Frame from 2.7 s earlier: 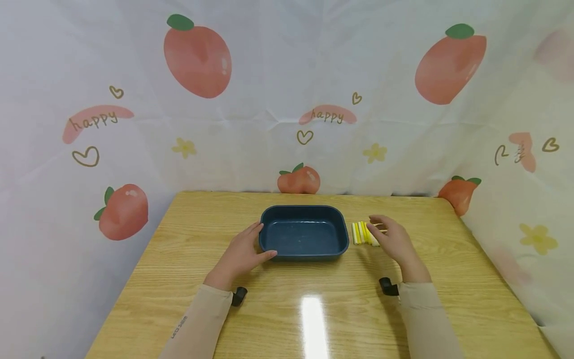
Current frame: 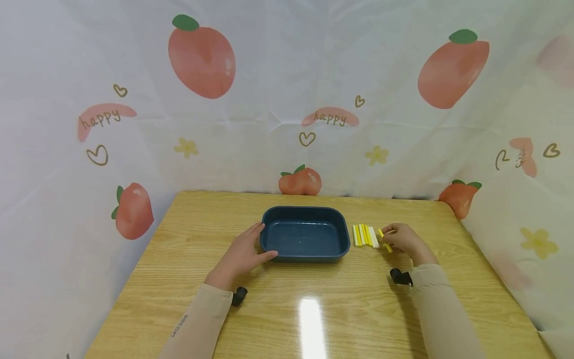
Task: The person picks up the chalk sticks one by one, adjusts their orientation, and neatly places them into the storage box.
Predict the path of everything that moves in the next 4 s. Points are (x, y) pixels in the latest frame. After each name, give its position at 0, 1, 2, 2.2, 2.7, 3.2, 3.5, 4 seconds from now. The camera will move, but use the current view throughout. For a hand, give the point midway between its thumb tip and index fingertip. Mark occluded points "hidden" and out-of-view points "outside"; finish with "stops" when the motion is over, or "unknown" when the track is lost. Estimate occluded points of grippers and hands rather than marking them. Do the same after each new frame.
yellow chalk stick: (385, 240) (377, 221) (339, 212) (331, 210) (312, 207) (296, 212) (288, 218) (284, 224)
right hand: (381, 238) (374, 216) (337, 206) (329, 205) (309, 203) (293, 209) (285, 216) (280, 223)

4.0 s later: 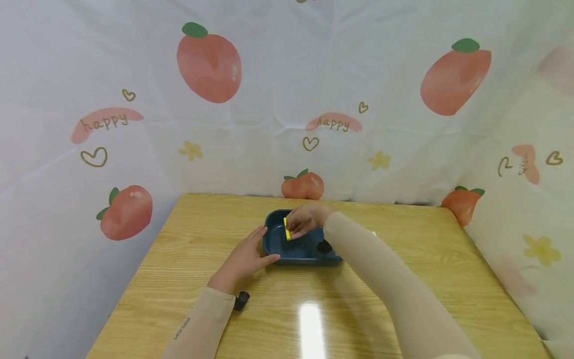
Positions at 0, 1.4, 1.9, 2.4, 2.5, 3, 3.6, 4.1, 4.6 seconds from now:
yellow chalk stick: (287, 228) (288, 242) stops
right hand: (283, 227) (284, 241) (287, 237) (295, 227) (298, 226) (322, 220) (351, 222) (367, 226) (374, 232)

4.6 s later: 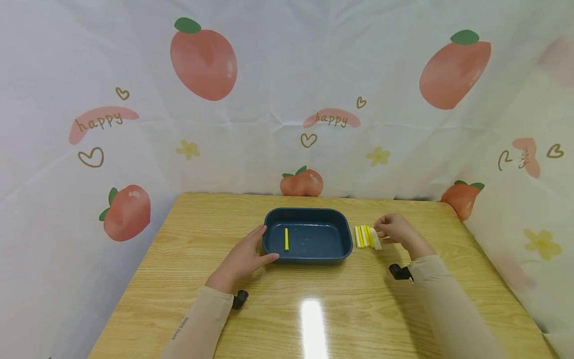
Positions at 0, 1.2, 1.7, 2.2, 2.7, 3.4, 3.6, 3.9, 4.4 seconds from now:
white chalk stick: (378, 239) (379, 239) (382, 241) (384, 235) (379, 225) (364, 217) (356, 216) (342, 215) (320, 214)
right hand: (373, 228) (376, 236) (380, 238) (381, 230) (374, 218) (360, 214) (352, 212) (338, 211) (316, 210)

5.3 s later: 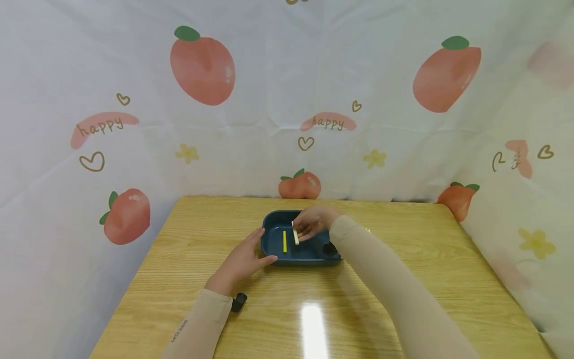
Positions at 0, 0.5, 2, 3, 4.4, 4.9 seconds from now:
right hand: (289, 230) (285, 235) (289, 232) (303, 228) (350, 231) (366, 231)

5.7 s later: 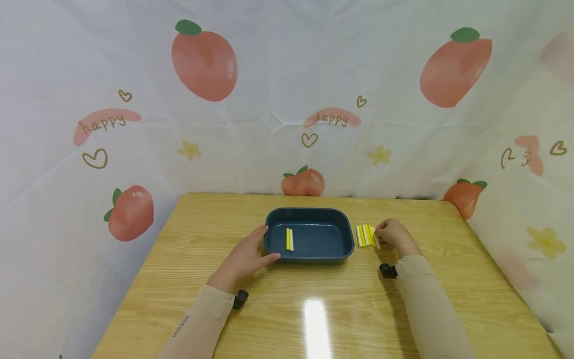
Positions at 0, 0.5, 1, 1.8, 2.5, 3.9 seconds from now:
white chalk stick: (377, 238) (378, 239) (381, 240) (374, 222) (350, 210) (301, 228)
right hand: (375, 234) (376, 237) (378, 238) (371, 218) (348, 207) (297, 224)

